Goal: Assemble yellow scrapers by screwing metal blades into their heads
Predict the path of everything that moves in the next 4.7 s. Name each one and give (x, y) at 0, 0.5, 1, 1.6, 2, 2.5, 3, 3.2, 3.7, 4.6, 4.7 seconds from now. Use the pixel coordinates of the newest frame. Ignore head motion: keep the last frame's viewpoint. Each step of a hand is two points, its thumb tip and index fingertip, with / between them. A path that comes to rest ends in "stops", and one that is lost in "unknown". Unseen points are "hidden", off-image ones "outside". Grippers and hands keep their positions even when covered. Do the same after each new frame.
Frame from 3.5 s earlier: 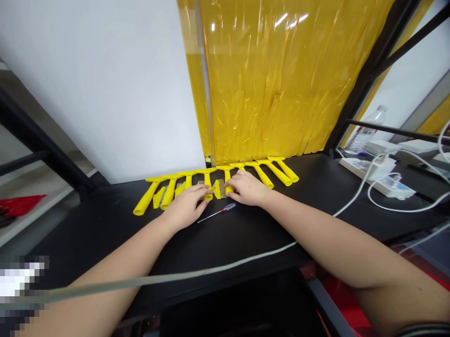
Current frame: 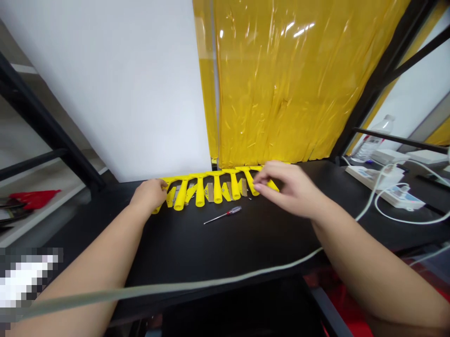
yellow scraper handle: (235, 184) (235, 184) (235, 184) (236, 183) (232, 164) (200, 186) stops
metal scraper blade: (245, 187) (245, 187) (245, 187) (245, 187) (245, 187) (245, 187) (245, 192) (245, 194) (246, 200) (249, 214) (249, 214)
yellow clamp plate: (240, 186) (240, 186) (240, 186) (240, 186) (240, 186) (240, 186) (241, 188) (241, 189) (244, 195) (242, 214) (242, 214)
left hand: (165, 191)/(167, 185) (170, 189)/(167, 183) (173, 182)/(172, 177) (196, 188)/(200, 184) (207, 189)/(210, 186) (207, 178)/(207, 180) (207, 181)/(208, 183) (207, 181)/(208, 184) stops

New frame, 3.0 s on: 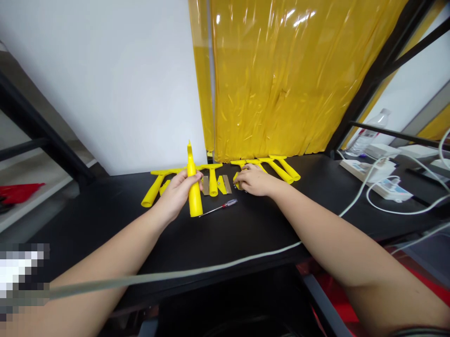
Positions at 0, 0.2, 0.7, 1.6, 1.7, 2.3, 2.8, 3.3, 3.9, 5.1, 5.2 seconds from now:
metal scraper blade: (240, 186) (241, 188) (242, 195) (244, 208) stops
yellow clamp plate: (236, 183) (237, 183) (239, 189) (238, 208) stops
right hand: (242, 184)/(234, 185) (241, 186)/(233, 187) (245, 197)/(237, 199) (249, 183)/(242, 180) (248, 185)/(241, 180) (248, 189)/(244, 184) (248, 186)/(242, 187) (245, 187)/(239, 189) (247, 180)/(242, 179) (245, 188)/(244, 177) (245, 188)/(243, 175)

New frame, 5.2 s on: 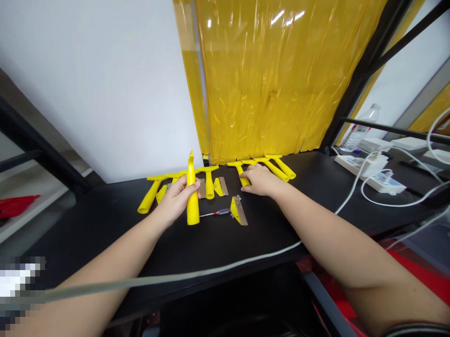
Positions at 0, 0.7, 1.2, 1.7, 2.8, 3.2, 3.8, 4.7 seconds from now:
yellow scraper handle: (192, 189) (199, 188) (197, 190) (197, 191) (203, 192) stops
metal scraper blade: (241, 211) (243, 217) (247, 215) (246, 211) (238, 183) (238, 183) (240, 182) (234, 180)
left hand: (201, 183)/(200, 185) (205, 186)/(205, 178) (198, 186)/(206, 177) (199, 190)/(208, 182) (206, 196)/(205, 188) (208, 200)/(207, 192) stops
right hand: (241, 189)/(240, 176) (235, 227)/(227, 206) (244, 222)/(236, 211) (240, 212)/(242, 205) (237, 183)/(238, 180) (232, 182)/(235, 181) (230, 181)/(240, 179) (232, 180)/(234, 175)

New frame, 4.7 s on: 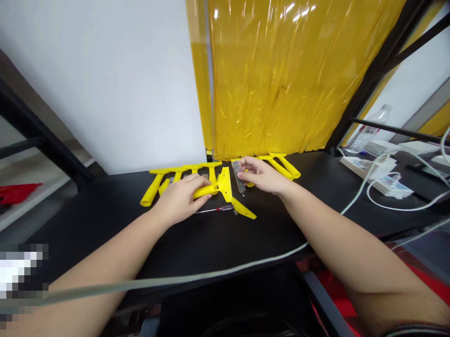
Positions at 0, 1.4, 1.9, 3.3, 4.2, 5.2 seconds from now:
metal scraper blade: (238, 177) (234, 174) (234, 179) (225, 187) (225, 189) (232, 191)
yellow clamp plate: (243, 210) (243, 210) (243, 210) (243, 210) (246, 188) (226, 192)
left hand: (210, 195)/(209, 188) (208, 194)/(207, 187) (209, 194)/(207, 188) (209, 196)/(223, 184) (209, 197)/(221, 186) (212, 200)/(224, 191)
right hand: (236, 176)/(239, 171) (239, 185)/(235, 174) (231, 185)/(235, 179) (237, 207)/(241, 201) (251, 192)/(245, 193) (225, 188)/(230, 185)

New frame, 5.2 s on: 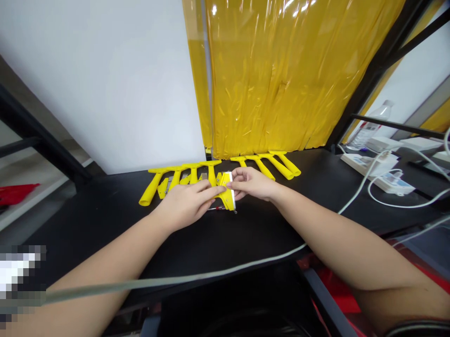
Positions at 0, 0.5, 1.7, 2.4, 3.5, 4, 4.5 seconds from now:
left hand: (211, 199)/(223, 190) (213, 198)/(223, 192) (210, 196)/(220, 190) (208, 194)/(216, 188) (211, 200)/(221, 196) (214, 201)/(227, 198) (215, 199)/(225, 194)
right hand: (224, 186)/(229, 184) (221, 183)/(230, 184) (231, 186)/(231, 190) (239, 211)/(239, 208) (233, 188)/(234, 187) (230, 189)/(234, 175) (237, 182)/(237, 177)

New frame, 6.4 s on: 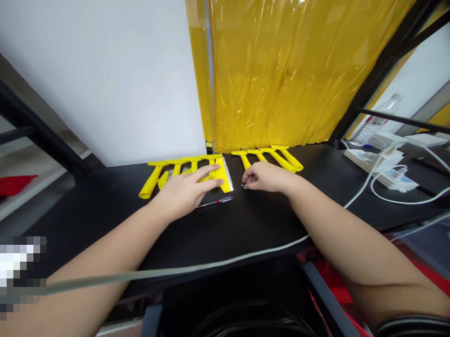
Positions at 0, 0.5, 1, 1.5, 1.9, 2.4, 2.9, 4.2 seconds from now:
yellow scraper handle: (209, 180) (212, 184) (212, 184) (204, 185) (197, 198) (198, 199) (195, 200) (189, 191)
metal scraper blade: (228, 174) (233, 182) (232, 182) (227, 170) (217, 152) (220, 157) (216, 157) (204, 150)
yellow clamp plate: (222, 175) (227, 182) (226, 182) (222, 169) (215, 160) (217, 165) (214, 165) (202, 157)
small screwdriver: (217, 201) (217, 201) (217, 201) (217, 201) (217, 201) (217, 201) (217, 201) (245, 166)
small metal screw: (244, 186) (240, 183) (234, 167) (235, 160) (228, 165) (228, 170) (226, 171) hidden
left hand: (207, 187)/(219, 183) (209, 192)/(223, 191) (209, 193)/(224, 193) (214, 185)/(215, 178) (214, 177)/(206, 167) (218, 181)/(205, 173) (215, 177)/(205, 169) (205, 170)/(193, 162)
right hand: (249, 187)/(244, 186) (246, 188)/(242, 188) (237, 170)/(235, 171) (236, 162)/(237, 160) (230, 169)/(230, 167) (227, 172)/(234, 164) (224, 175)/(229, 171) (249, 162)/(253, 174)

